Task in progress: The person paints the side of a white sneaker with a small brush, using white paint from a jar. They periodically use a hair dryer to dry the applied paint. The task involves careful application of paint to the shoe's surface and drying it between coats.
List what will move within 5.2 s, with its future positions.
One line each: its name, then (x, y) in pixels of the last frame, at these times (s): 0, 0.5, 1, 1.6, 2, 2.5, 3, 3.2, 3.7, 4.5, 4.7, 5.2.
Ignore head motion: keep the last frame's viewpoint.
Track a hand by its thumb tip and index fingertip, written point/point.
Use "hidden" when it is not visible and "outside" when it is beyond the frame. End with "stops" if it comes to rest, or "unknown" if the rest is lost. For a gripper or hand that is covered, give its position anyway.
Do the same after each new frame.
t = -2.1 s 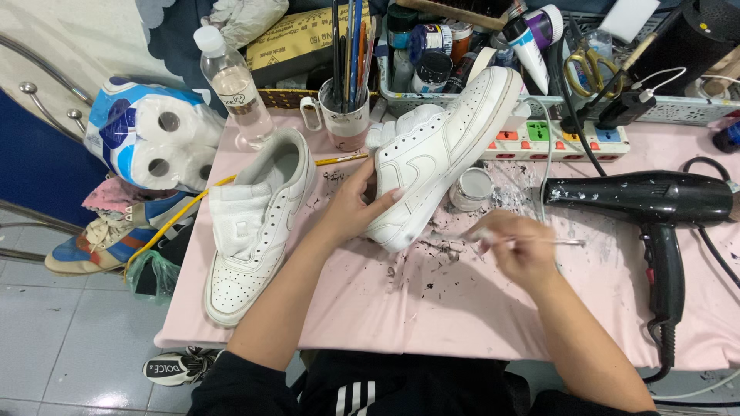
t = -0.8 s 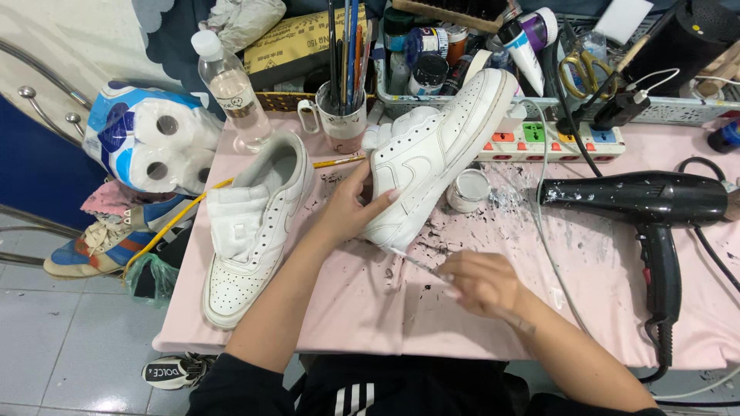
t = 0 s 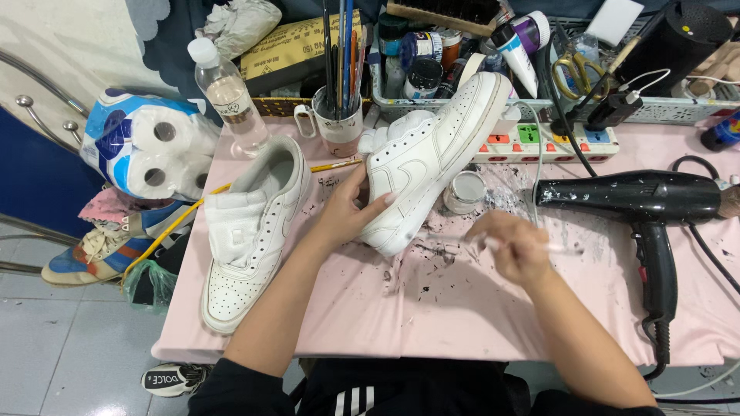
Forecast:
white sneaker: (431, 162) (432, 161) (429, 162) (429, 163) (423, 160) (418, 157) stops
small thin paintbrush: (499, 243) (563, 191) (631, 190) (678, 178) (596, 227) (508, 269) stops
black hair dryer: (644, 201) (644, 201) (644, 201) (644, 201) (644, 201) (644, 192) (685, 176) (662, 160) (542, 178) (561, 191) (564, 193) (556, 194)
left hand: (390, 200)/(378, 155) (390, 199)/(382, 156) (392, 198)/(383, 157) (393, 199)/(384, 157) (390, 194)/(380, 151) (388, 193)/(381, 151) (390, 193)/(383, 152) (386, 192)/(379, 152) (386, 187)/(377, 145) (385, 185)/(377, 148) stops
right hand: (490, 237)/(484, 239) (529, 193)/(540, 191) (569, 167)/(572, 170) (589, 152)/(582, 152) (561, 211)/(558, 213) (627, 247)/(683, 233) (654, 244)/(679, 244) (643, 249)/(682, 207) (569, 242)/(587, 217) (576, 245)/(600, 229) (570, 241)/(597, 230) (562, 243)/(590, 229)

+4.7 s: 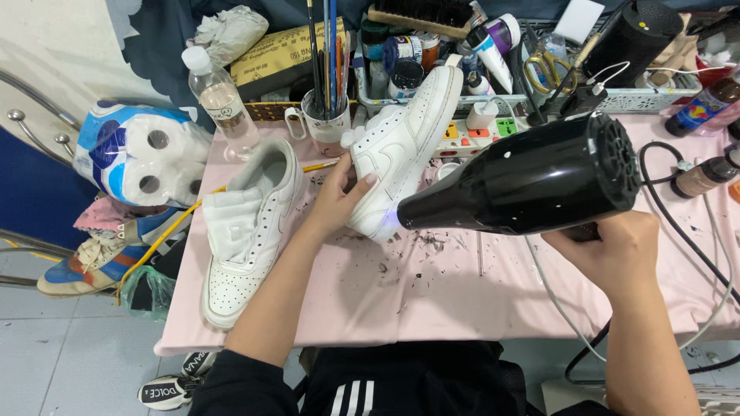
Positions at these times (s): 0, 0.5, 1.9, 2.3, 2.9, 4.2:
black hair dryer: (538, 179) (532, 181) (545, 194) (544, 200) (517, 241) (536, 238)
right hand: (545, 222)/(567, 209) (538, 224)/(561, 209) (548, 223)/(568, 209) (548, 227)/(569, 204) (564, 238)/(569, 245) (554, 238)/(569, 217)

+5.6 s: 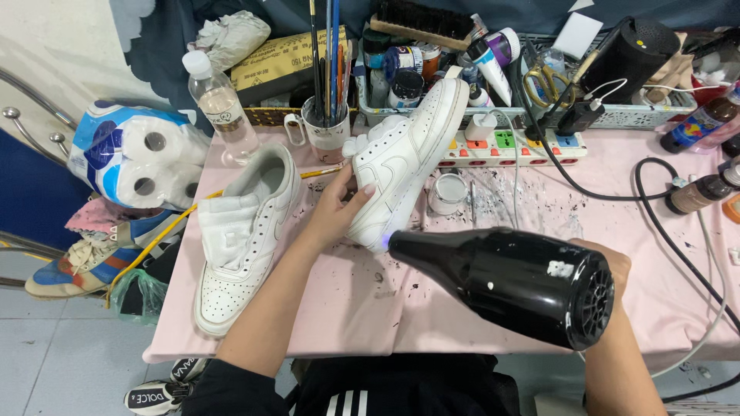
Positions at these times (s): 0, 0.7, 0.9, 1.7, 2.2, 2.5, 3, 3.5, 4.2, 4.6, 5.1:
white sneaker: (404, 164) (405, 166) (405, 166) (408, 167) (410, 166) (408, 166) (407, 167) (390, 174) (396, 162) stops
black hair dryer: (520, 281) (556, 231) (573, 223) (611, 206) (615, 175) (556, 217) (550, 198) (516, 91) (579, 67) (595, 57) (570, 72)
right hand: (568, 251)/(571, 241) (559, 245)/(593, 213) (560, 241)/(598, 212) (583, 220)/(630, 195) (592, 200)/(642, 172) (590, 217)/(596, 204) (563, 215)/(583, 197) (562, 157)/(580, 113) (605, 142)/(634, 102) (616, 142)/(648, 119) (591, 138)/(620, 113)

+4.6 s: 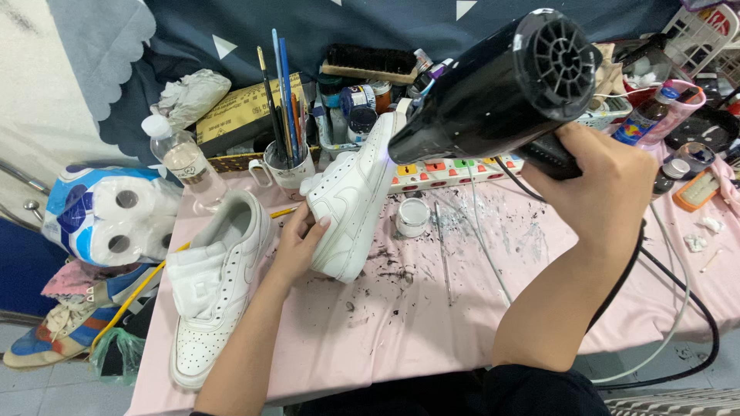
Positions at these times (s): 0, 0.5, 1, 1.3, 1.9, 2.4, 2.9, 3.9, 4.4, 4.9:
black hair dryer: (499, 95) (481, 109) (464, 122) (456, 127) (467, 145) (466, 150) (490, 129) (410, 177) (428, 164) (459, 136)
left hand: (327, 222)/(325, 198) (324, 221)/(320, 195) (326, 223)/(324, 197) (324, 222)/(322, 197) (322, 219)/(321, 195) (315, 216)/(318, 196) (313, 214)/(316, 194) (293, 207)/(319, 198) (300, 210)/(313, 194) (304, 212)/(313, 195)
right hand: (532, 164)/(552, 144) (512, 162)/(530, 139) (508, 173)/(515, 144) (491, 186)/(503, 154) (483, 196)/(497, 179) (492, 203)/(506, 182) (506, 185)/(519, 164) (466, 219)/(470, 187) (484, 210)/(489, 183) (496, 188)/(508, 159)

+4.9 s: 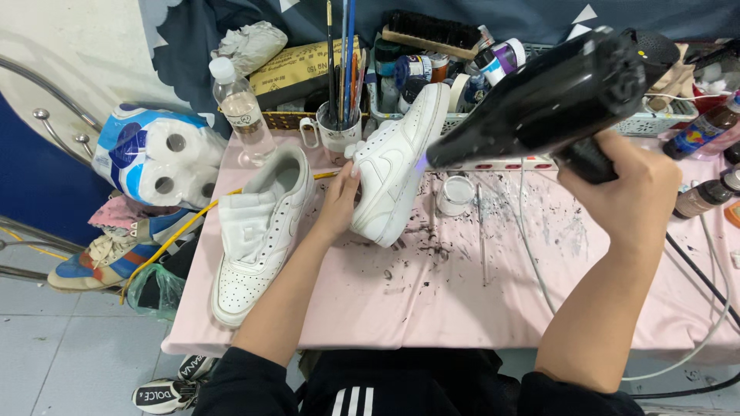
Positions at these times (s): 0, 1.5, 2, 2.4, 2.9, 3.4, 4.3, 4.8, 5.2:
small thin paintbrush: (482, 233) (482, 233) (482, 233) (489, 235) (493, 178) (519, 165) (487, 173) (471, 182) (458, 201)
black hair dryer: (548, 102) (571, 173) (566, 189) stops
left hand: (356, 171)/(363, 157) (374, 179)/(370, 154) stops
right hand: (565, 167)/(587, 136) (570, 217)/(580, 221) (506, 227)/(522, 221) (476, 238)/(492, 232) (500, 159)/(484, 150) (500, 168)/(490, 171) (474, 175)/(465, 186) (448, 184)/(443, 196) (436, 201)/(430, 209)

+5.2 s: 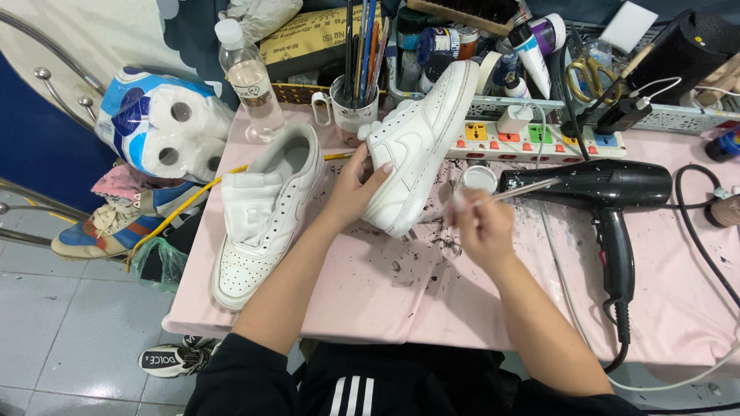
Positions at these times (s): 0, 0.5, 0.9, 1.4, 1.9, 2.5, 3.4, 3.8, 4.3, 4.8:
small thin paintbrush: (488, 200) (481, 226) (471, 236) (445, 279) (456, 267) (474, 242) (488, 205) (508, 189) (498, 198) (464, 238)
right hand: (459, 195)/(452, 203) (455, 210)/(456, 215) (438, 219)/(442, 227) (422, 249)/(424, 252) (439, 233)/(441, 239) (456, 218)/(457, 224) (465, 186)/(468, 195) (483, 183)/(479, 202) (478, 191)/(470, 206) (445, 228)/(445, 236)

